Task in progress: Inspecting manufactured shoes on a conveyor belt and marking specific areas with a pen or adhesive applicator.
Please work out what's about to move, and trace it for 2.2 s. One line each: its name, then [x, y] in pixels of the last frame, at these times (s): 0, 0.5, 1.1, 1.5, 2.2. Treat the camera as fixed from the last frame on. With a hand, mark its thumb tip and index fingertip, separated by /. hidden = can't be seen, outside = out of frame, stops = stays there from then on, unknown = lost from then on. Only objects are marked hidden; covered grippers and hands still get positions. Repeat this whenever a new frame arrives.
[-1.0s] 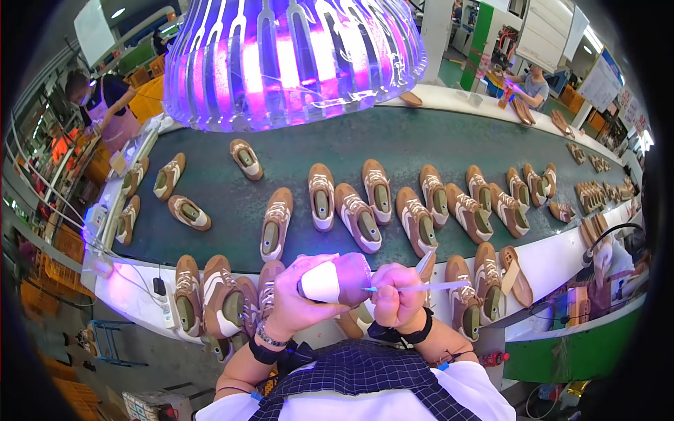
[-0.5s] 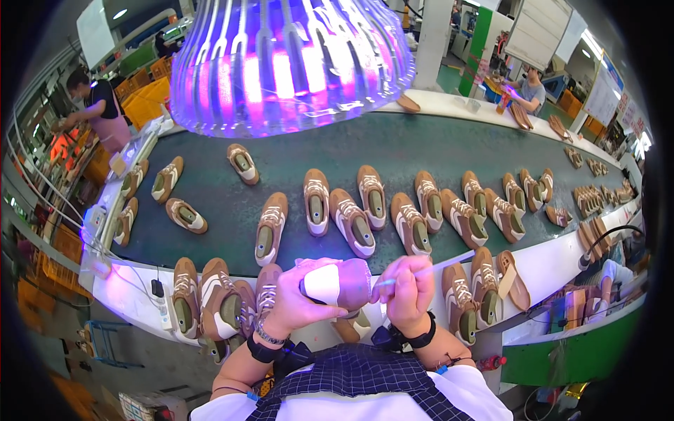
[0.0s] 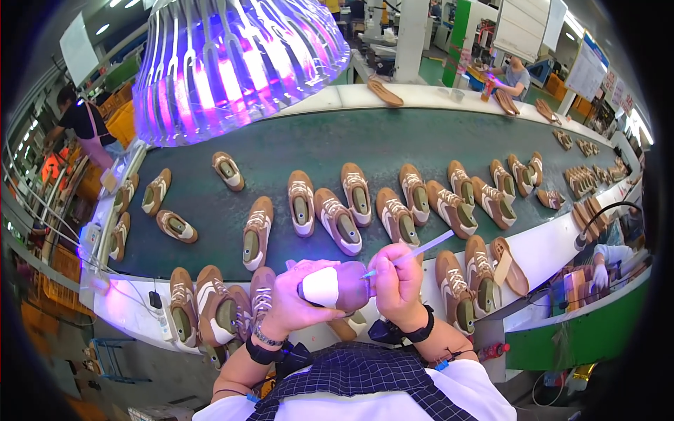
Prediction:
brown and white sneaker: [335, 287] [355, 287] [463, 309] [478, 298] [419, 265]
thin pen with teal tip: [409, 255] [453, 252] hidden hidden hidden
brown and white sneaker: [408, 267] [408, 267] [415, 299] [406, 296] [303, 272]
left hand: [345, 313]/[336, 265] [362, 310]/[358, 264] [412, 295]/[397, 276] [404, 295]/[402, 296] [291, 279]/[297, 263]
right hand: [377, 261]/[374, 263] [444, 253]/[435, 255] [483, 311]/[458, 301] [498, 300]/[479, 286] [425, 272]/[406, 260]

